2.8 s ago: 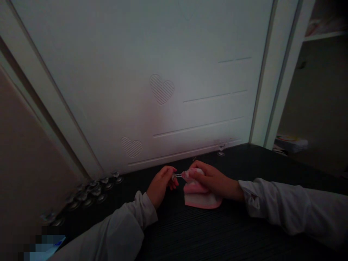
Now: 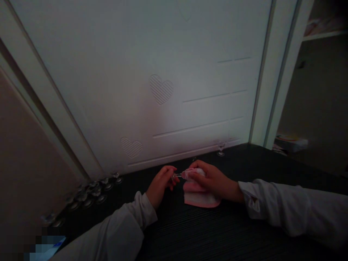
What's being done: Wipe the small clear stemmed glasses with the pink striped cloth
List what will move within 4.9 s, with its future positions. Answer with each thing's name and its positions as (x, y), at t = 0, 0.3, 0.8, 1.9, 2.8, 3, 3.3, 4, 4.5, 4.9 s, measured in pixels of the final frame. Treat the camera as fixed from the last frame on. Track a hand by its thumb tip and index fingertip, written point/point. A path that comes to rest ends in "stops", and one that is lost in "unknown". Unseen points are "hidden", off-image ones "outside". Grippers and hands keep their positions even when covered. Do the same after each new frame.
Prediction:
left hand: (173, 169)/(177, 170) (173, 167)/(179, 176) (174, 168)/(178, 173) (174, 170)/(179, 173) (177, 175)/(179, 170) (178, 176)/(179, 171) (179, 181)/(182, 173) (173, 166)/(180, 174) (175, 169)/(178, 171) (175, 170)/(178, 170)

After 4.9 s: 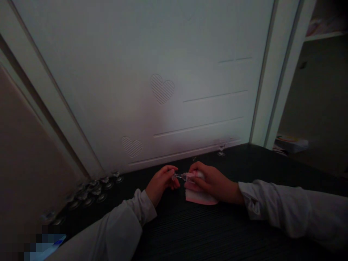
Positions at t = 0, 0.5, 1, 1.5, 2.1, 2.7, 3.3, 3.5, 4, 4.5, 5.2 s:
small clear stemmed glass: (182, 176) (183, 177) (183, 177) (184, 179) (185, 179) (186, 177) (185, 176) (184, 176) (172, 170) (171, 169) (183, 165)
pink and white striped cloth: (198, 192) (200, 192) (200, 192) (200, 192) (200, 191) (199, 192) (197, 192) (197, 192) (194, 193) (194, 184) (195, 175)
left hand: (175, 170)/(178, 170) (176, 175)/(177, 170) (175, 181)/(179, 176) (180, 183)/(180, 177) (185, 186)/(186, 189) (186, 182)/(185, 195) (187, 181)/(187, 194) (187, 182)/(186, 195) (180, 175)/(182, 177) (178, 174)/(179, 171) (187, 171)/(189, 171)
right hand: (191, 176)/(189, 175) (189, 176)/(189, 175) (189, 176)/(191, 176) (190, 178)/(190, 177) (191, 171)/(191, 173) (191, 179)/(194, 177) (190, 179)/(194, 179) (191, 178)/(193, 178) (188, 183)/(190, 183) unknown

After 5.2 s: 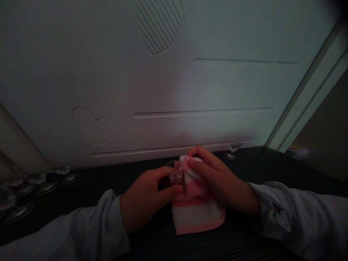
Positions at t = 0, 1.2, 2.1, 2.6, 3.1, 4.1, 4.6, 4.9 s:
small clear stemmed glass: (175, 175) (174, 169) (176, 170) (174, 167) (171, 175) (175, 163) stops
pink and white striped cloth: (196, 201) (195, 208) (197, 202) (196, 202) (199, 213) (197, 207) stops
left hand: (183, 190)/(186, 188) (181, 180)/(183, 182) (176, 179)/(179, 185) (174, 176)/(177, 175) (175, 178)/(170, 183) (166, 166)/(169, 162) (165, 164)/(169, 164) (166, 163)/(169, 164)
right hand: (187, 160)/(187, 163) (183, 178)/(182, 173) (189, 162)/(193, 161) (191, 162)/(184, 167) (183, 185)/(176, 176) (188, 170)/(184, 163) (186, 173)/(181, 168) (185, 171)/(182, 168)

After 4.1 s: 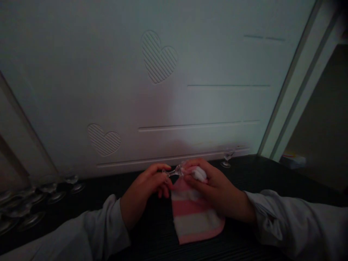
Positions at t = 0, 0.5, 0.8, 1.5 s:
left hand: (168, 174)/(171, 171) (167, 173)/(170, 172) (167, 172)/(170, 173) (171, 183)/(168, 175)

